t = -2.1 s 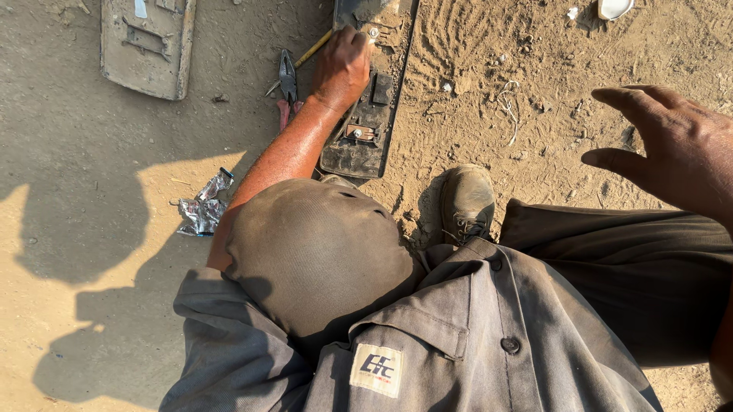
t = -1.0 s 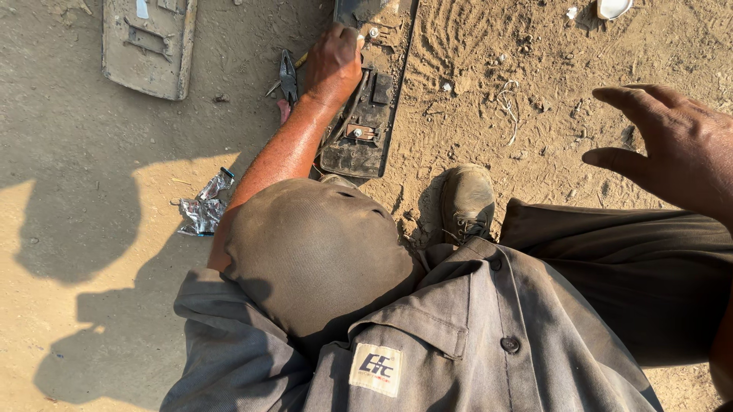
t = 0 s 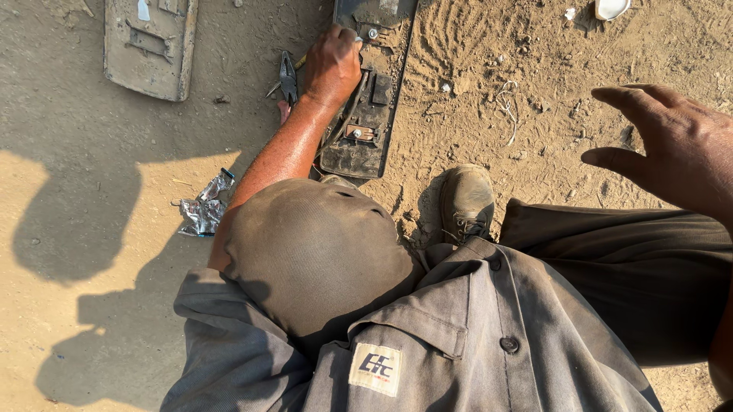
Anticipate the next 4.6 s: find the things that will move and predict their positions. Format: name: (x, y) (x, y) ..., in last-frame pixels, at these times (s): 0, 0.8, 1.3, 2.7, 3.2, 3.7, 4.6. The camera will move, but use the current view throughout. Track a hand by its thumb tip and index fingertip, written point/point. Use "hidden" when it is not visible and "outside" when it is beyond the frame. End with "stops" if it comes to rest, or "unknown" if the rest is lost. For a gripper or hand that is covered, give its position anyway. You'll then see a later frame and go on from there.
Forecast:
small white glue tube: (359, 40) (356, 33) (349, 18) (321, 68) (322, 73) (325, 69) (328, 75)
left hand: (349, 39)/(349, 39) (351, 37)/(346, 32) (349, 18)/(348, 22) (316, 74)/(325, 71) (317, 78)/(326, 80) (318, 76)/(329, 71) (322, 82)/(332, 76)
right hand: (586, 162)/(608, 94) (584, 161)/(605, 94) (577, 161)/(587, 104) (470, 68)/(429, 52) (457, 70)/(439, 68) (444, 74)/(441, 73) (399, 2)/(391, 3)

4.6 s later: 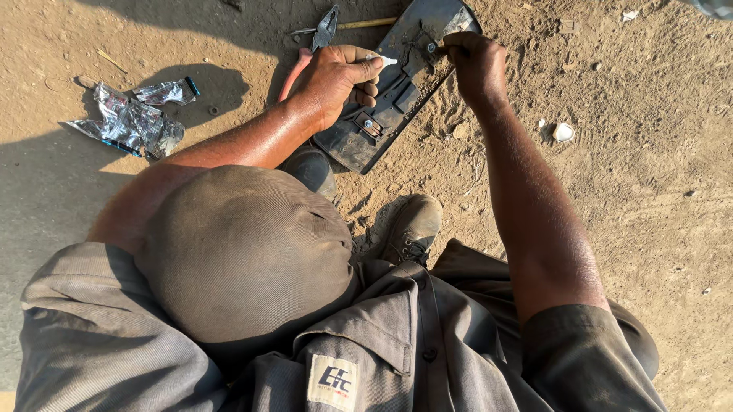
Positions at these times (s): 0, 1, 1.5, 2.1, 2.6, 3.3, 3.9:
black plastic lamp housing with bolts and wire: (399, 84) (411, 84) (414, 80) (408, 80) (416, 78) stops
small white glue tube: (381, 61) (436, 11) outside (456, 11) (438, 23) (444, 31) hidden
left hand: (374, 62)/(381, 63) outside outside (449, 15)/(452, 17) (435, 29)/(434, 23) (445, 36)/(438, 29) (418, 34)/(424, 30)
right hand: (457, 45)/(449, 40) (462, 51)/(475, 63) (469, 48)/(478, 58) (463, 51)/(473, 56) (458, 57)/(465, 56) (450, 87)/(459, 62) (446, 86)/(453, 63)

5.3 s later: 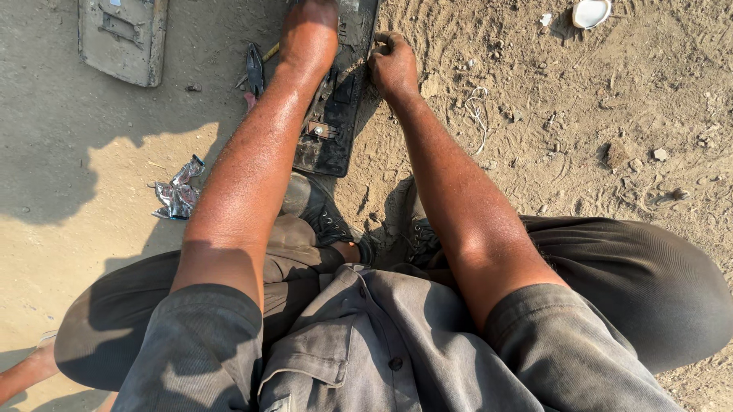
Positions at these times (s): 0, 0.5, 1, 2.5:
black plastic lamp housing with bolts and wire: (336, 76) (336, 76) (332, 74) (319, 38)
left hand: (318, 14)/(322, 13) (313, 4)/(321, 22) (298, 2)/(295, 1) (206, 62)/(209, 52)
right hand: (379, 60)/(379, 36) (379, 58)/(380, 34) (375, 46)/(379, 49) (354, 38)/(374, 2)

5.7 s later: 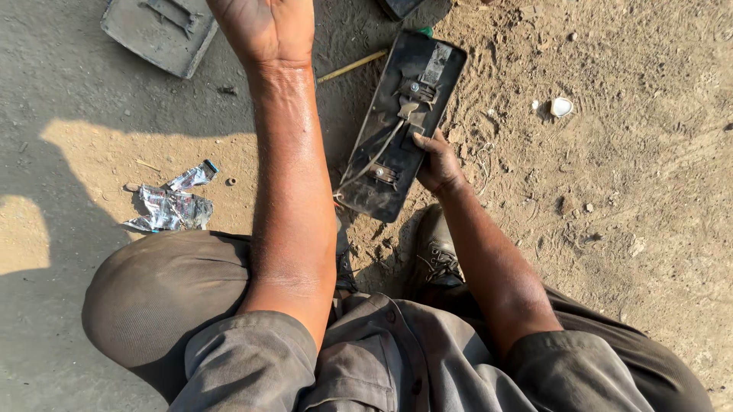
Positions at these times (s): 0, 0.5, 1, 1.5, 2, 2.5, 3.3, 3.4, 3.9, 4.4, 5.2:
black plastic lamp housing with bolts and wire: (402, 126) (403, 110) (425, 113) (432, 113) (438, 121) (440, 127) (449, 130) (448, 129) (449, 131) (446, 123) (435, 123)
small white glue tube: hidden hidden hidden (384, 132) (376, 126) (391, 135) (393, 144) (390, 144) (386, 146) (383, 130) (379, 124)
right hand: (417, 137)/(413, 122) (426, 126)/(434, 108) (377, 167)/(413, 139) (405, 169)/(409, 156) (407, 180)/(424, 157) (392, 183)/(405, 157) (395, 192)/(400, 163) (393, 191)/(397, 163) (389, 193)/(391, 162) (389, 183)/(388, 156) (386, 172)/(396, 150)

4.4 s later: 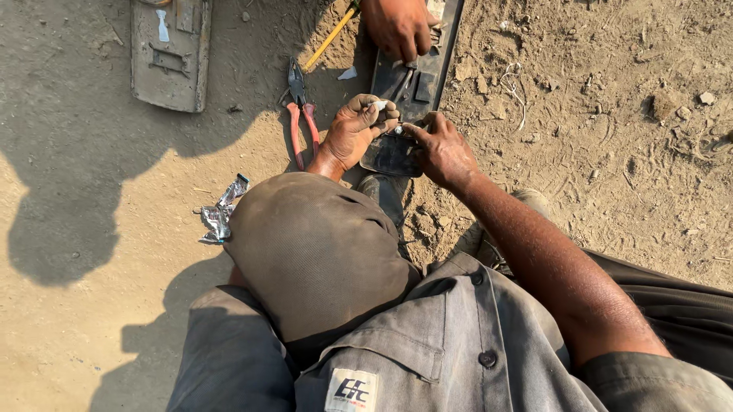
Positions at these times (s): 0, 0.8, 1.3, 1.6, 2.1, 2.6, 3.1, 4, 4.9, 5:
small white glue tube: (379, 105) (369, 103) (370, 111) (367, 111) (365, 105) (345, 117) (349, 129) (360, 139) (354, 137) (356, 125)
left hand: (372, 106)/(378, 105) (365, 105)/(369, 105) (364, 114)/(369, 112) (361, 113)/(367, 112) (360, 108)/(365, 108) (341, 121)/(345, 117) (347, 136)/(351, 132) (356, 143)/(359, 140) (350, 137)/(352, 130) (350, 133)/(353, 124)
right hand: (416, 154)/(405, 126) (411, 143)/(415, 115) (406, 130)/(415, 116) (406, 136)/(414, 116) (420, 120)/(428, 111) (493, 46)/(484, 37) (464, 60)/(470, 26) (468, 75)/(470, 23) (474, 74)/(459, 60) (469, 81)/(460, 54)

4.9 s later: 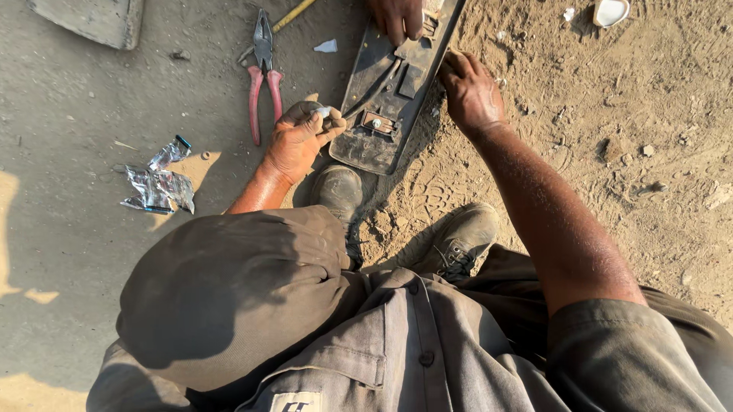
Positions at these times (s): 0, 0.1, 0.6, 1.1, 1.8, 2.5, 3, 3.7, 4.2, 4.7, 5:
small white glue tube: (323, 112) (328, 99) (324, 92) (328, 87) (355, 77) (353, 77) (361, 78) (332, 69) (329, 67) (332, 71) (337, 76)
left hand: (318, 112)/(321, 104) (319, 107)/(324, 98) (318, 95)/(324, 95) (322, 92)/(327, 90) (348, 80)/(353, 80) (346, 82)/(352, 78) (354, 82)/(359, 80) (325, 77)/(334, 73) (323, 75)/(332, 71) (325, 78)/(334, 76) (330, 82)/(337, 81)
right hand: (453, 76)/(442, 58) (446, 82)/(445, 52) (417, 153)/(409, 131) (419, 197)/(401, 188) (431, 144)/(427, 139) (415, 112)/(415, 110) (416, 118)/(418, 119) (384, 102)/(382, 97) (389, 96)/(386, 92) (396, 97)/(388, 93) (402, 103)/(393, 98)

